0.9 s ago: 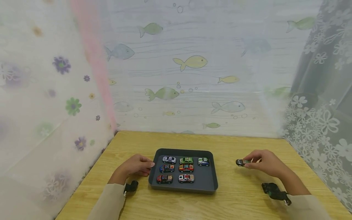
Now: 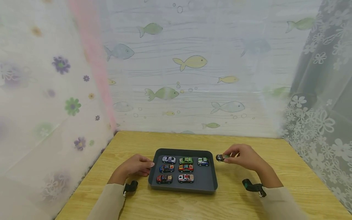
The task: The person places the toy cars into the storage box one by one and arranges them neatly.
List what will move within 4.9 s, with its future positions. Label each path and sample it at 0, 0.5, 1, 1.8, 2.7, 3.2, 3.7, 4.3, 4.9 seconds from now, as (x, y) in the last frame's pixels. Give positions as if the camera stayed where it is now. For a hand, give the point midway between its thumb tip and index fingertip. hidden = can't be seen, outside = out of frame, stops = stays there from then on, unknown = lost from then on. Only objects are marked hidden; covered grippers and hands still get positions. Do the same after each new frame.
dark olive toy race car: (223, 158) (213, 156) (205, 157) (204, 167) (206, 173) stops
right hand: (222, 158) (211, 157) (204, 157) (202, 167) (205, 171) (216, 164) (247, 171) (266, 178) (271, 183)

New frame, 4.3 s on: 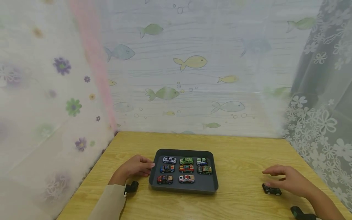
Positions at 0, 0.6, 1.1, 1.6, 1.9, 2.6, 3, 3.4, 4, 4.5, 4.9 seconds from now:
black toy car: (272, 189) (272, 189) (271, 188) (268, 188) (268, 189) (260, 187) (248, 182) (235, 173) (223, 166) (218, 168) (212, 168)
right hand: (263, 176) (267, 181) (266, 183) (265, 185) (265, 187) (257, 186) (245, 182) (232, 172) (221, 165) (215, 166) (210, 166)

